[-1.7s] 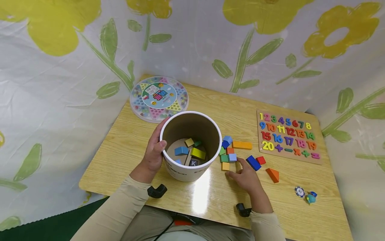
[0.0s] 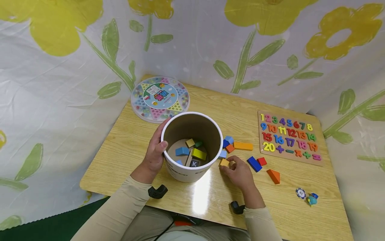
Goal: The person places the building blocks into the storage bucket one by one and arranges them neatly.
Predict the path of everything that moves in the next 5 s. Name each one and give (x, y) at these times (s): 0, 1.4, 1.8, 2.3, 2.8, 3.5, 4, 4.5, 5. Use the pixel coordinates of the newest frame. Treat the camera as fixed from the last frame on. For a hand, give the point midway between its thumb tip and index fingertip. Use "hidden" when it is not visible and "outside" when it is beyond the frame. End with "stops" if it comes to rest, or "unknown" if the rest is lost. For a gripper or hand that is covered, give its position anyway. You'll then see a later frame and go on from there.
yellow-orange cube block: (224, 163) (220, 144) (203, 155) stops
pale blue cube block: (223, 154) (223, 154) (223, 154) (223, 154) (223, 154) (223, 154) (224, 154) (239, 133) (213, 145)
right hand: (219, 163) (213, 146) (214, 145) (223, 147) (226, 160) (218, 157) (220, 155) (234, 136) (216, 140)

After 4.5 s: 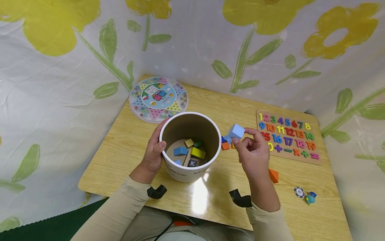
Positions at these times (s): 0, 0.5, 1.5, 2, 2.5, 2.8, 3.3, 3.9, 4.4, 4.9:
pale blue cube block: (236, 132) (212, 143) (201, 160) (201, 160) (201, 160) (201, 160) (201, 160) (201, 160) hidden hidden
dark blue rectangular block: (254, 165) (254, 165) (254, 165) (254, 165) (254, 164) (249, 162) (247, 143) (217, 147) hidden hidden
right hand: (232, 135) (214, 139) (256, 155) (250, 167) (249, 166) (245, 162) (245, 143) (219, 139) (247, 146) (269, 167)

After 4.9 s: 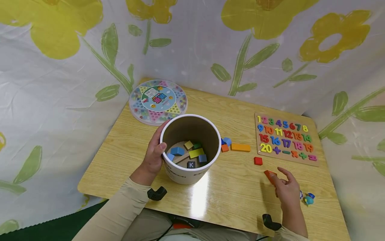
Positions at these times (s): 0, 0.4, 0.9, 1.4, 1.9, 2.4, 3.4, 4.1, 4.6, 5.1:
orange triangular block: (270, 175) (271, 176) (268, 173) (261, 169) (241, 139) (215, 139) (182, 163) stops
right hand: (268, 169) (266, 176) (260, 171) (254, 168) (234, 139) (209, 140) (230, 139) (238, 150) (235, 153) (239, 148)

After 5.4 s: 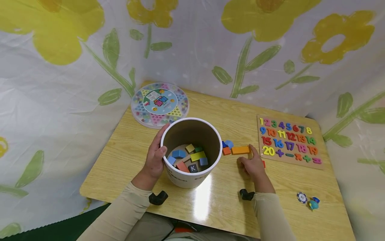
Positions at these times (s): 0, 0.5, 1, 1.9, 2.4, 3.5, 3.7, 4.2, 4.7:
long yellow-orange block: (241, 150) (235, 154) (247, 148) (184, 155) stops
red cube block: (263, 164) (263, 164) (263, 164) (263, 164) (263, 164) (258, 164) (255, 163) (247, 157) (229, 136)
right hand: (238, 150) (234, 157) (246, 143) (230, 142) (260, 162) (251, 161) (246, 160) (238, 155) (220, 137)

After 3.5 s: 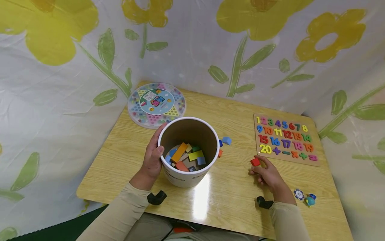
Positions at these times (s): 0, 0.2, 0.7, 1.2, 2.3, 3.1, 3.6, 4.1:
red cube block: (255, 162) (253, 161) (244, 156) (225, 135) (192, 153) stops
light blue rounded block: (227, 141) (227, 141) (227, 141) (227, 141) (227, 141) (227, 140) (227, 141) (238, 125)
right hand: (248, 160) (243, 159) (235, 154) (217, 136) (233, 141) (223, 138) (223, 141) (234, 126)

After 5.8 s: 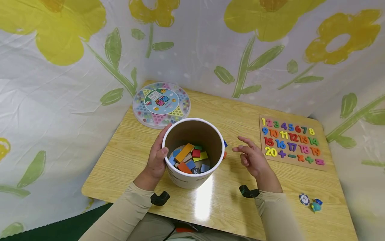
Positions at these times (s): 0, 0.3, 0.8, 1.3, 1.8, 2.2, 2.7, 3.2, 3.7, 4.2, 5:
orange cube block: (225, 155) (225, 155) (225, 153) (226, 152) (227, 151) (227, 150) (232, 139) (223, 137) (218, 147) (200, 166) (200, 166)
right hand: (233, 140) (227, 150) (217, 150) (215, 150) (216, 149) (218, 150) (225, 138) (218, 138) (214, 146) (214, 144) (228, 131)

